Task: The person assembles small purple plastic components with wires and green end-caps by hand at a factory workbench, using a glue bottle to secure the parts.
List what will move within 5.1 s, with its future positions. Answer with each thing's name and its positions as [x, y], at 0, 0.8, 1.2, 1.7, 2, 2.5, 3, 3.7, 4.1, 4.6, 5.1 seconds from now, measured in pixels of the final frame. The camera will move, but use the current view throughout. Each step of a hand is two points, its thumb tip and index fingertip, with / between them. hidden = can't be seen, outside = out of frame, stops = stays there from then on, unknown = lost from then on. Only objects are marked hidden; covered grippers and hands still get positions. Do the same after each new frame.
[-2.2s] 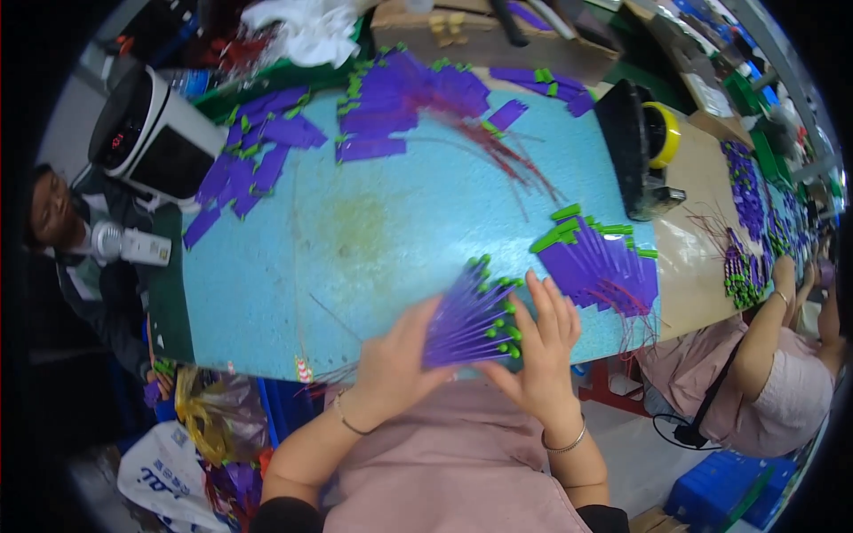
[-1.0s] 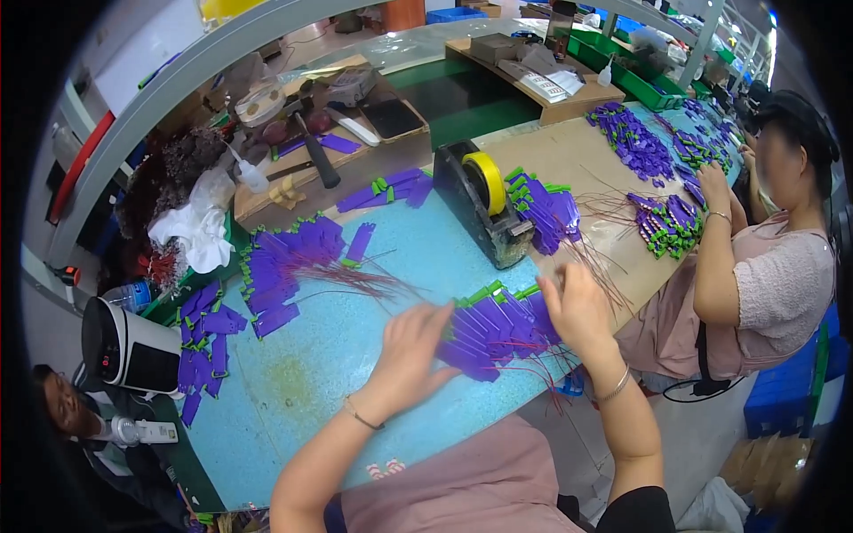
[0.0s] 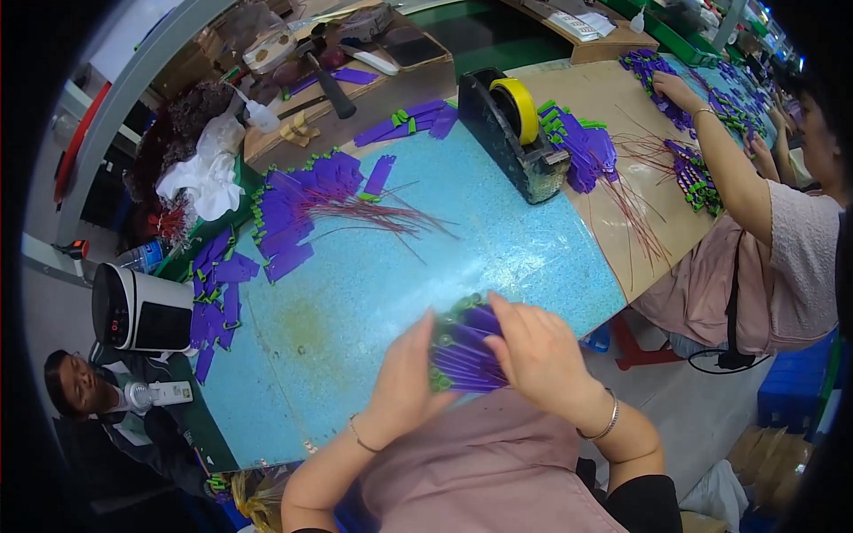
second bundle of purple wired parts: [467, 349] [476, 351] [482, 358] [451, 353] [440, 351] [444, 352] [444, 354] [437, 351] [434, 352] [447, 352] [453, 356]
purple part with green cap and wire: hidden hidden hidden hidden hidden hidden hidden [346, 305] [339, 325] [343, 319] [343, 319]
left hand: [462, 389]/[428, 311] [472, 388]/[443, 310] [467, 394]/[446, 320] [455, 392]/[414, 321] [451, 387]/[392, 321] [448, 391]/[395, 330] [429, 381]/[412, 333] [355, 317]/[357, 308] [344, 325]/[342, 311] [415, 326]/[409, 307] [441, 336]/[446, 323]
right hand: [486, 351]/[491, 300] [491, 346]/[479, 309] [501, 348]/[492, 314] [463, 330]/[454, 303] [435, 328]/[426, 304] [450, 382]/[442, 297] [454, 396]/[460, 296] [452, 394]/[467, 289] [448, 393]/[464, 288] [450, 388]/[466, 288] [451, 390]/[472, 285]

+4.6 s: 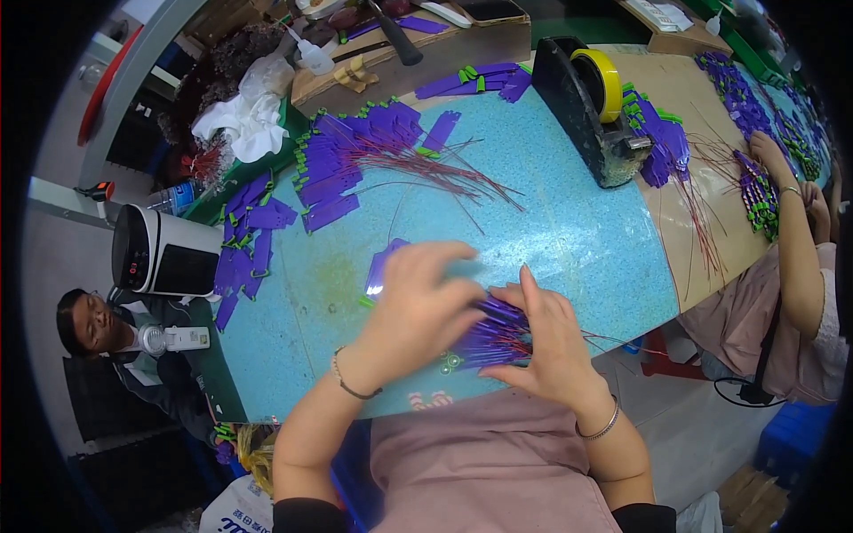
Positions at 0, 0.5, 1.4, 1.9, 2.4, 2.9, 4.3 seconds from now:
purple part with green cap and wire: hidden hidden [383, 291] [369, 255] stops
purple part with green cap and wire: hidden hidden [393, 277] [404, 300] stops
left hand: [461, 300]/[459, 279] [488, 316]/[496, 303] [375, 289]/[384, 276] [448, 336]/[440, 280] [452, 358]/[422, 281] [485, 385]/[468, 314] [479, 377]/[463, 312]
right hand: [486, 372]/[525, 268] [487, 374]/[532, 265] [494, 366]/[517, 280] [493, 371]/[507, 297] [488, 369]/[499, 272] [509, 402]/[557, 262] [491, 383]/[498, 365]

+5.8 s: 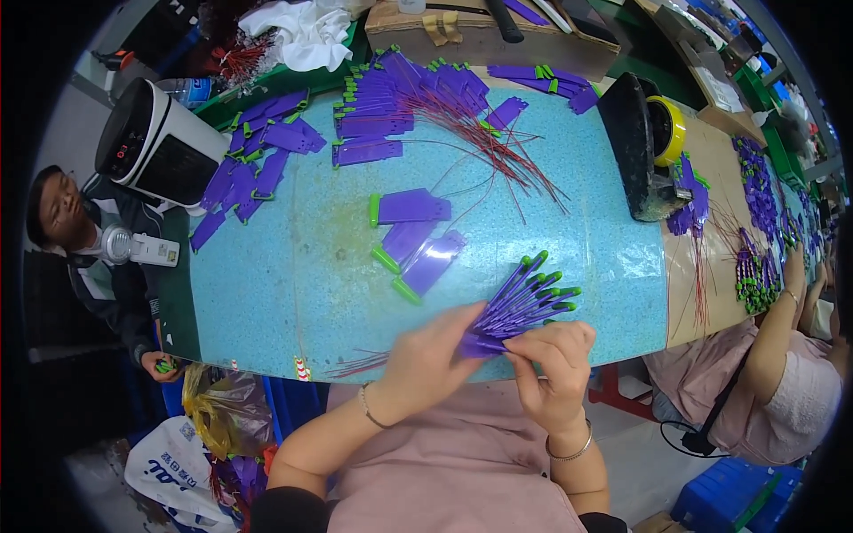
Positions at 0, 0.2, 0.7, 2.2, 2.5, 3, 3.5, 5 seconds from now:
second bundle of purple wired parts: [514, 308] [516, 313] [518, 314] [704, 223] [697, 204] stops
purple part with green cap and wire: [431, 265] [431, 265] [431, 265] [450, 246] [447, 267] [468, 305] [474, 323] [507, 338]
left hand: [481, 353]/[480, 300] [488, 361]/[486, 298] [488, 360]/[491, 295] [468, 289]/[460, 246] [447, 279]/[436, 248] [457, 310]/[458, 292] [455, 333]/[457, 325] [501, 344]/[498, 339]
right hand: [510, 354]/[511, 346] [513, 359]/[515, 350] [512, 358]/[516, 347] [697, 221]/[715, 207] [658, 234]/[677, 208] [482, 322]/[478, 298] [474, 324]/[474, 308] [519, 334]/[525, 331]

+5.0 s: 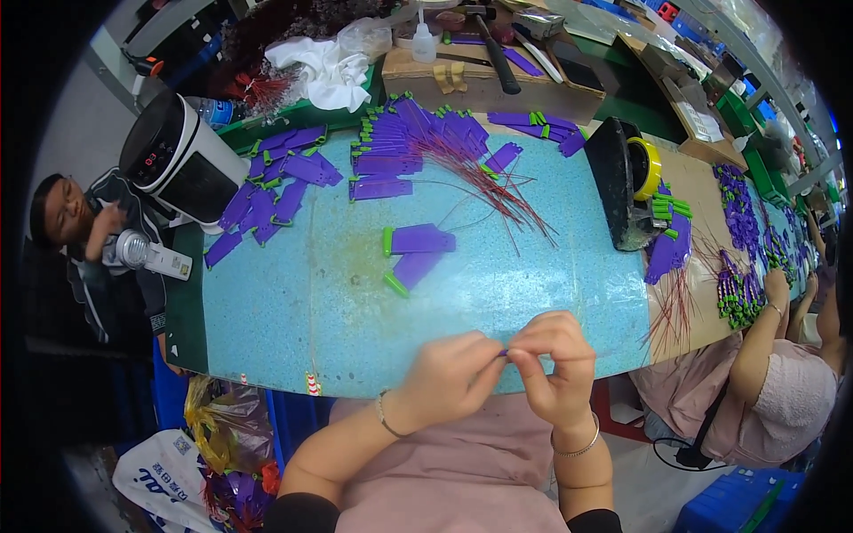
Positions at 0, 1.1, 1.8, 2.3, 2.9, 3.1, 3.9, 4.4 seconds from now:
purple part with green cap and wire: [412, 269] [412, 269] [412, 269] [412, 269] [412, 269] [412, 269] [425, 263] [466, 339]
purple part with green cap and wire: [418, 240] [414, 232] [498, 343] [498, 336] [488, 328] [485, 339] [400, 324] [362, 296]
purple part with green cap and wire: [504, 353] [650, 260] [653, 272] stops
left hand: [498, 357]/[496, 353] [411, 247]/[408, 227] [477, 344]/[488, 323] [478, 342]/[481, 330] [478, 333]/[482, 320] [474, 342]/[476, 337] [387, 319]/[404, 315] [443, 341]/[440, 301]
right hand: [514, 347]/[520, 344] [679, 243]/[688, 241] [519, 350]/[531, 337] [489, 340]/[499, 329] [480, 353]/[485, 342] [501, 335]/[507, 325] [425, 279]/[436, 255] [470, 350]/[470, 331]

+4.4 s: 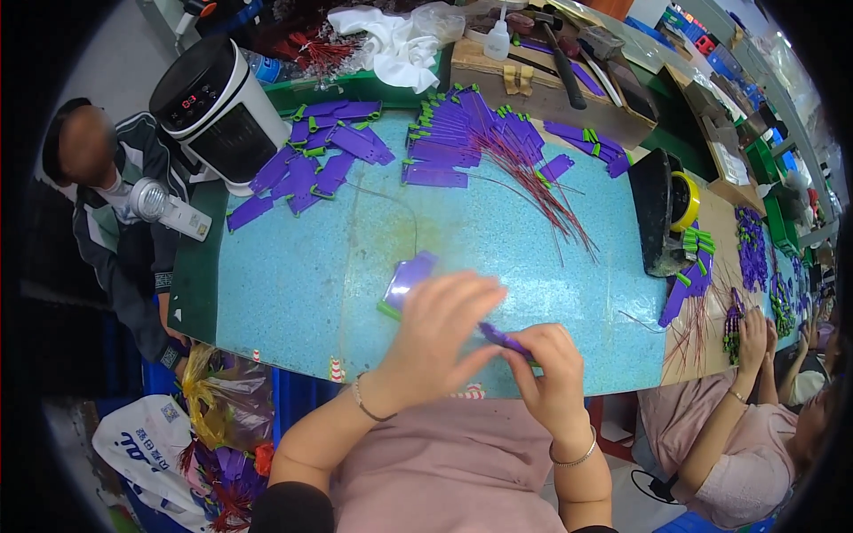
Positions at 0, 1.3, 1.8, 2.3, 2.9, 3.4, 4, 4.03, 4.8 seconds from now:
purple part with green cap and wire: [507, 341] [529, 332] [535, 344] [524, 363] [478, 264] [413, 205] [503, 332] [507, 338] [510, 366]
small white glue bottle: [497, 40] [497, 40] [497, 40] [497, 40] [497, 40] [513, 42] [659, 400] [652, 415] [611, 443]
left hand: [487, 341]/[493, 301] [509, 340]/[519, 332] [524, 348]/[526, 340] [523, 362]/[521, 358] [485, 286]/[484, 268] [425, 213]/[433, 207] [491, 339]/[494, 331] [491, 344]/[496, 337] [493, 369]/[500, 360]
right hand: [507, 352]/[512, 334] [552, 348]/[559, 325] [553, 352]/[561, 350] [558, 345]/[568, 343] [525, 169]/[531, 166] [496, 48]/[513, 46] [653, 424]/[669, 373] [644, 446]/[666, 392] [556, 493]/[611, 430]

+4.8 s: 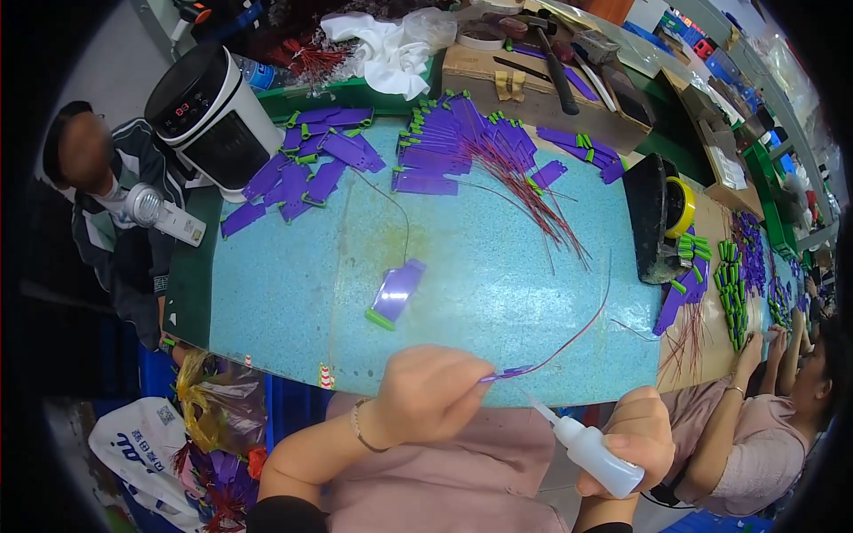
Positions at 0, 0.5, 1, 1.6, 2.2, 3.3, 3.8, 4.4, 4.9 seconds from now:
purple part with green cap and wire: [497, 376] [496, 376] [486, 361] [474, 354] [475, 352] [478, 332] stops
purple part with green cap and wire: [396, 293] [396, 293] [396, 293] [396, 293] [396, 293] [396, 293] [398, 288] [418, 320] [449, 356]
small white glue bottle: [597, 457] [594, 458] [600, 446] [579, 431] [570, 435] [599, 350] [609, 367] [593, 374] [596, 382]
left hand: [480, 379]/[487, 370] [480, 381]/[486, 370] [478, 368]/[481, 358] [482, 370]/[479, 355] [481, 368]/[478, 352] [474, 330]/[482, 331] [407, 299]/[385, 268] [418, 309]/[428, 306] [450, 362]/[460, 342]
right hand: [541, 505]/[598, 444] [536, 505]/[592, 445] [535, 472]/[600, 433] [529, 448]/[572, 418] [522, 451]/[566, 421] [600, 355]/[605, 344] [617, 379]/[616, 355] [601, 387]/[602, 362] [602, 397]/[605, 368]

